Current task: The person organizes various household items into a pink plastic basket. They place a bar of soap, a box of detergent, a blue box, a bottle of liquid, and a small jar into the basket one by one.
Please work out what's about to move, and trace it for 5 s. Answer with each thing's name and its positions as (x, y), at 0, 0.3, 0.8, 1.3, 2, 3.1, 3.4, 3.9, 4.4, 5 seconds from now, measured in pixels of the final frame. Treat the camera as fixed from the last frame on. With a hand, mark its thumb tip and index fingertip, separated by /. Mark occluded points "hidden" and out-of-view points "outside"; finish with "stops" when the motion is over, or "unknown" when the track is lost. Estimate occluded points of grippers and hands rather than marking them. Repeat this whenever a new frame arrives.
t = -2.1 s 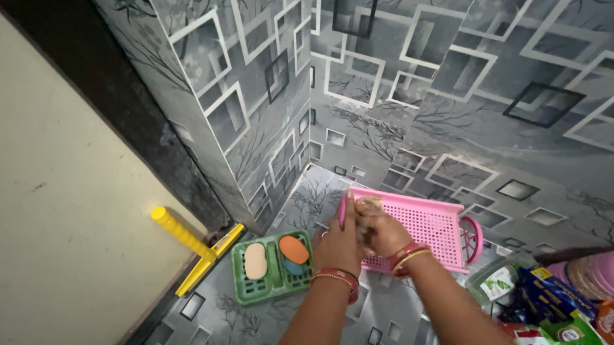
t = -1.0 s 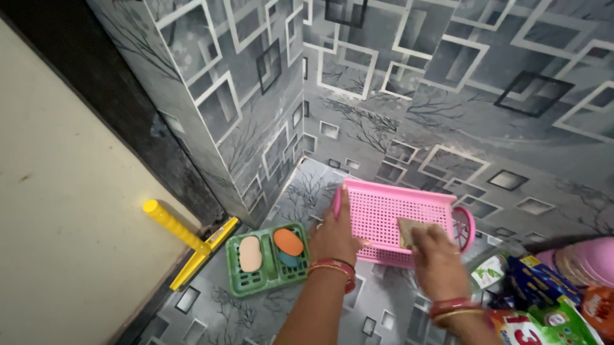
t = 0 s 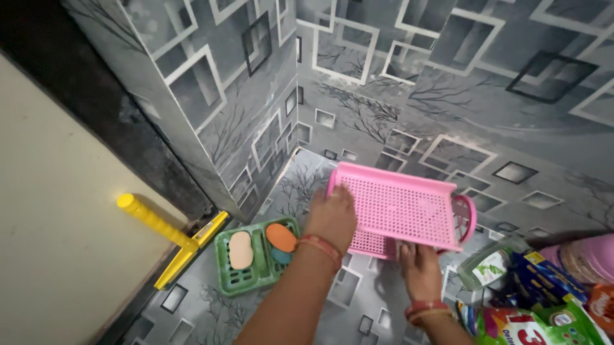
pink two-tier plastic basket rack: (396, 209) (401, 199) (409, 198) (407, 198) (418, 199) (416, 196) (421, 200) (421, 206) (420, 212) (419, 220)
beige cleaning cloth: (407, 247) (404, 238) (399, 224) hidden hidden hidden hidden (407, 244) (420, 267) (440, 301)
left hand: (346, 213)/(348, 191) (354, 198)/(345, 176) (364, 196)/(358, 190) (367, 190)/(355, 184) (378, 191)/(363, 185) (374, 204)/(368, 197) (380, 203)/(374, 197) (376, 215)/(373, 205) (377, 226)/(371, 210) (386, 251)/(371, 203)
right hand: (406, 248)/(408, 241) (356, 229)/(358, 214) (412, 234)/(411, 224) (363, 227)/(359, 205) (355, 217)/(354, 206) (386, 225)/(395, 220) (385, 237)/(394, 234) (424, 276)/(413, 253) (357, 268)/(356, 256) (456, 285)/(445, 285)

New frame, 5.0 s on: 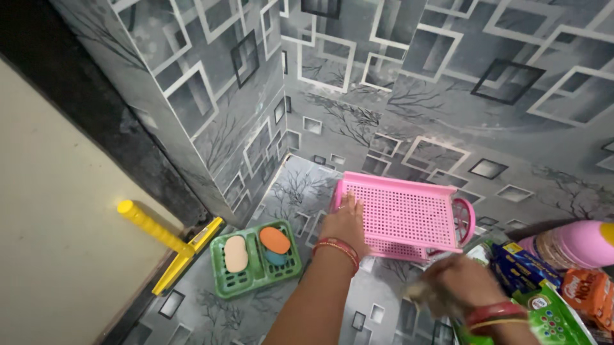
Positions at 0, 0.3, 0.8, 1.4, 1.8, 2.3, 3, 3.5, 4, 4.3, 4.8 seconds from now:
pink two-tier plastic basket rack: (399, 217) (394, 213) (400, 213) (398, 215) (384, 205) (372, 179) stops
beige cleaning cloth: (422, 292) (417, 221) (372, 201) (367, 211) (414, 236) (399, 202) (395, 203) (396, 203) (391, 204) (385, 200) (382, 202)
left hand: (370, 248)/(354, 203) (383, 242)/(356, 197) (381, 244)/(357, 202) (366, 239)/(355, 206) (350, 219)/(339, 201) (330, 205)/(333, 178) (326, 208)/(335, 175) (328, 215)/(333, 182) (314, 221)/(336, 176) (290, 220)/(319, 181) (295, 216)/(313, 194)
right hand: (436, 276)/(426, 277) (416, 220)/(417, 201) (371, 202)/(369, 193) (381, 233)/(370, 213) (416, 243)/(416, 226) (406, 216)/(393, 207) (402, 211)/(389, 205) (407, 215)/(390, 205) (402, 217)/(384, 204) (396, 214)/(382, 202) (394, 224)/(380, 203)

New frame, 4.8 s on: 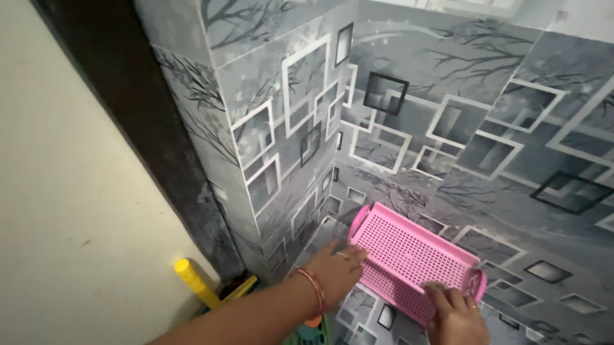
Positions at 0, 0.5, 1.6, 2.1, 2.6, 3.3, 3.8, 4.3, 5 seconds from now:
pink two-tier plastic basket rack: (413, 259) (379, 240) (367, 236) (365, 235) (370, 240) stops
beige cleaning cloth: (429, 287) (394, 266) (384, 260) (382, 258) (462, 262) outside outside outside outside
left hand: (339, 290)/(358, 268) (334, 276)/(344, 253) (325, 271)/(333, 243) (309, 289)/(323, 260) (399, 254)/(403, 242) outside outside outside outside
right hand: (442, 314)/(426, 287) (406, 288)/(390, 262) (393, 276)/(379, 259) (392, 272)/(379, 257) (481, 266)/(453, 249) outside outside outside outside

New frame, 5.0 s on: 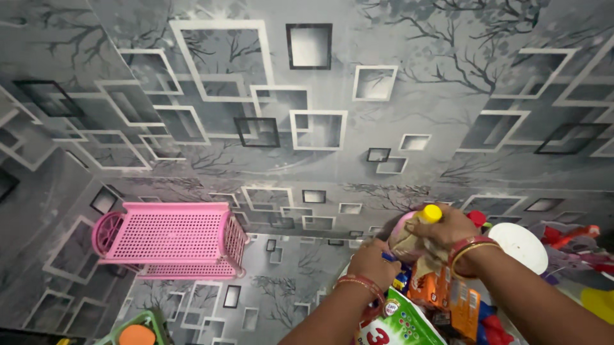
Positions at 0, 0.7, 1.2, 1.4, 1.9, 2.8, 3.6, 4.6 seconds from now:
beige cleaning cloth: (430, 257) (437, 274) (423, 256) (418, 256) (228, 200) (209, 194) (167, 215) (190, 207)
orange No.1 soap pack: (430, 287) (422, 288) (404, 277) (372, 268) (284, 201) (192, 219) (176, 234) (162, 176)
left hand: (399, 265)/(387, 255) (413, 283)/(405, 277) (391, 247)/(384, 247) (352, 228)/(382, 239) (254, 207)/(291, 205) (159, 206)/(202, 186) (134, 196)/(192, 195) (151, 148)/(162, 150)
right hand: (408, 227)/(418, 217) (435, 314)/(436, 258) (417, 290)/(428, 251) (391, 228)/(396, 209) (248, 261)/(233, 238) (201, 191)/(214, 183) (172, 226)/(174, 200) (160, 195)/(180, 187)

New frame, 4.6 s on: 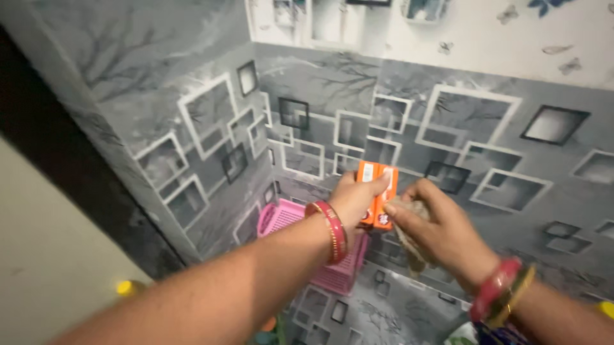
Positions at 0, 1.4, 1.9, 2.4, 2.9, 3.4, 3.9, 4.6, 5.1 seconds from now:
beige cleaning cloth: (412, 230) hidden hidden hidden (362, 241) (592, 280) outside outside outside
orange No.1 soap pack: (376, 195) (285, 218) (282, 215) stops
left hand: (385, 172)/(379, 174) (292, 232)/(286, 218) (281, 251)/(284, 229) (283, 245)/(286, 226) (323, 249)/(323, 242) (554, 279)/(573, 269) outside outside outside
right hand: (391, 212)/(401, 210) (320, 272)/(317, 260) (321, 271)/(317, 258) (319, 272)/(314, 259) (354, 234)/(351, 229) (578, 263)/(556, 259) outside outside outside

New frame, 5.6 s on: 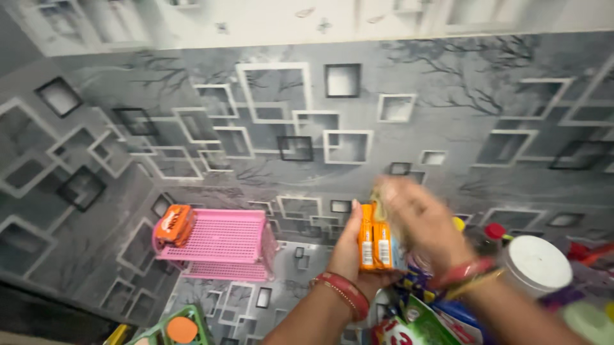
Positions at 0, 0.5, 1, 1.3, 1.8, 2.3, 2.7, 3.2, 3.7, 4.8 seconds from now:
beige cleaning cloth: (386, 206) (282, 200) (222, 252) (225, 245) (231, 250) (210, 254) (208, 249) (207, 255) (209, 252) (245, 216)
orange and light blue soap pack: (378, 238) (290, 224) (202, 226) (204, 235) (209, 232) (196, 226) (197, 221) (198, 226) stops
left hand: (350, 204)/(389, 212) (263, 201)/(301, 202) (184, 214)/(215, 213) (188, 232)/(194, 235) (209, 236)/(210, 233) (185, 245)/(187, 243) (195, 244)/(195, 238) (198, 252)/(193, 243) (196, 260)/(193, 241) (196, 259)/(184, 246)
right hand: (395, 191)/(384, 178) (293, 203)/(287, 190) (181, 224)/(208, 211) (209, 228)/(223, 223) (221, 233)/(225, 230) (203, 243)/(208, 229) (197, 242)/(204, 223) (199, 250)/(203, 237) (200, 250)/(203, 236) (242, 218)/(242, 209)

